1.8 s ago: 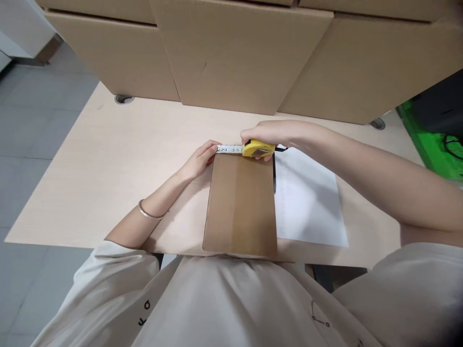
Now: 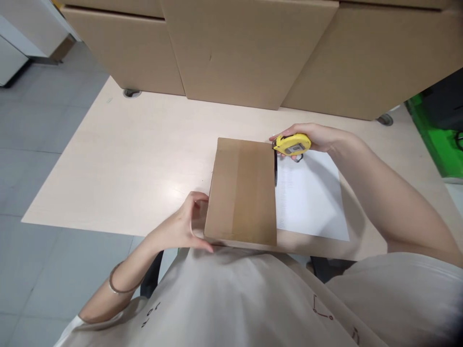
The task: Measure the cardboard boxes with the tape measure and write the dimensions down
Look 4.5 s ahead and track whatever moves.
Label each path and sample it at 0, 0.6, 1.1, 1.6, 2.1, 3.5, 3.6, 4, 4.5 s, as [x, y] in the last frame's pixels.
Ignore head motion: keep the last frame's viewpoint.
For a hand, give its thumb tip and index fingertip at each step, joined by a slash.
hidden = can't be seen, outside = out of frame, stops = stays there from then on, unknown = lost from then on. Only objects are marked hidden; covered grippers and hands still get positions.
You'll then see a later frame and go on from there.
small brown cardboard box: [242, 191] [222, 170] [233, 168] stops
yellow tape measure: [293, 145] [296, 192] [293, 162] [287, 150] [304, 158] [280, 156] [278, 156] [240, 167] [246, 166]
left hand: [214, 249]/[210, 202] [192, 161]/[178, 140] [224, 140]/[222, 150] [211, 133]/[199, 142] [199, 137]/[195, 137] [199, 138]/[191, 146] [211, 147]/[202, 153] [228, 157]/[222, 161] [240, 211]/[239, 218]
right hand: [277, 138]/[272, 145] [279, 180]/[276, 193] [273, 159]/[273, 159] [265, 144]/[277, 158] [283, 149]/[291, 163] unknown

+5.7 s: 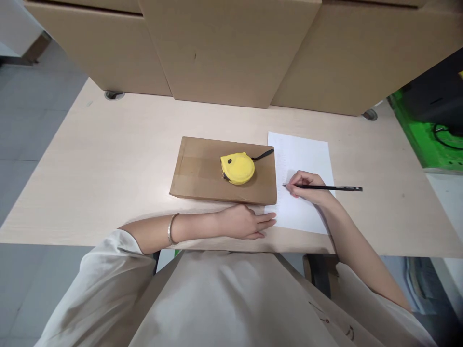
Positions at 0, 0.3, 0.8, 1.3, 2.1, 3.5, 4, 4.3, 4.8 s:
yellow tape measure: [238, 168] [238, 168] [238, 168] [238, 168] [238, 168] [239, 168] [293, 145] [288, 148] [278, 117]
black pen: [323, 188] [322, 187] [326, 188] [325, 188] [325, 187] hidden hidden hidden [268, 176]
left hand: [262, 237]/[272, 222] [262, 238]/[273, 222] [262, 237]/[273, 223] [262, 237]/[272, 223] [262, 237]/[272, 223] [256, 248]/[253, 240] [177, 141]/[185, 149] [173, 142]/[191, 152] [212, 226]/[206, 199]
right hand: [283, 188]/[294, 188] [282, 188]/[295, 189] [285, 189]/[298, 189] [281, 187]/[294, 190] [282, 187]/[297, 191] [236, 188]/[233, 147] [279, 145]/[278, 151] [284, 138]/[275, 145] [292, 100]/[267, 106]

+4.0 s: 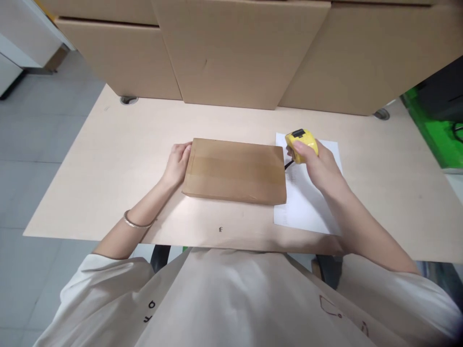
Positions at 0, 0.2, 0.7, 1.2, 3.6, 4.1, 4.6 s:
small brown cardboard box: [235, 172] [233, 169] [236, 161] [251, 165] [223, 162] [234, 177] [243, 190]
yellow tape measure: [302, 145] [297, 148] [286, 117] [293, 101] [311, 111] [290, 137] [260, 139]
left hand: [188, 142]/[195, 150] [185, 143]/[200, 153] [224, 223]/[220, 196] [240, 231]/[242, 200] [216, 123]/[222, 106] unknown
right hand: [288, 145]/[287, 151] [293, 137]/[283, 145] [302, 101]/[275, 107] [288, 104]/[280, 95] [296, 97]/[289, 114] [269, 125]/[270, 137] [240, 140]/[253, 144]

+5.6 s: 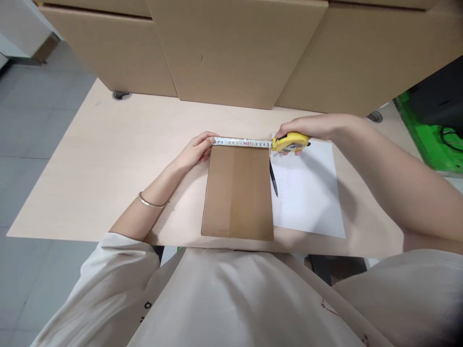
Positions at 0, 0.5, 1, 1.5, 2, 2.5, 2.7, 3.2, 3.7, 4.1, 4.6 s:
small brown cardboard box: [238, 189] [238, 189] [238, 189] [238, 189] [231, 182] [228, 172] stops
yellow tape measure: [291, 143] [288, 145] [287, 145] [290, 146] [293, 147] [312, 195] [308, 174] [263, 149] [294, 152] [299, 155] [299, 156]
left hand: [217, 139]/[220, 140] [219, 139]/[220, 141] [219, 139]/[220, 141] [206, 136]/[206, 135] [196, 214]/[188, 188] [198, 163]/[192, 139] [188, 143]/[193, 136] [190, 139]/[195, 142] stops
right hand: [270, 139]/[276, 151] [265, 141]/[275, 151] [264, 146]/[272, 152] [268, 141]/[270, 149] [275, 142]/[276, 152] [289, 186]/[295, 200] [279, 168]/[288, 179] [238, 146]/[251, 154] [263, 147]/[273, 154] [281, 152]/[289, 163] [278, 152]/[290, 162]

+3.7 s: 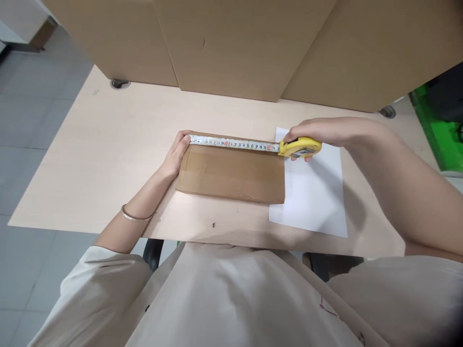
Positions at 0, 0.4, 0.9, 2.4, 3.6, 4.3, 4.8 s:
yellow tape measure: [300, 147] [305, 151] [305, 152] hidden [237, 153] stops
black pen: hidden hidden hidden hidden hidden [348, 154] [336, 191]
left hand: [190, 133]/[193, 137] [190, 133]/[193, 136] [189, 133]/[193, 136] [194, 134]/[190, 135] [200, 144]/[208, 137] [247, 213]/[259, 211] [272, 246]/[282, 219]
right hand: [267, 141]/[277, 149] [285, 147]/[294, 159] [282, 147]/[294, 158] unknown

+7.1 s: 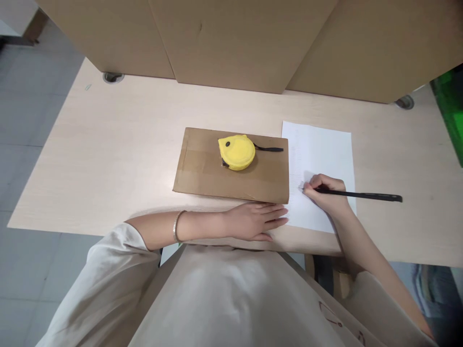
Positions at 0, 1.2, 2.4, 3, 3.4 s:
yellow tape measure: [237, 152] [237, 152] [236, 151] [304, 150] [308, 137]
black pen: [352, 194] [348, 175] stops
left hand: [273, 242]/[285, 220] [273, 242]/[285, 220] [272, 240]/[284, 218] [171, 132]/[179, 132] [155, 127]/[174, 125]
right hand: [301, 185]/[317, 193] [305, 180]/[317, 190] [233, 167]/[222, 130] [304, 136]/[291, 141] [310, 121]/[291, 127]

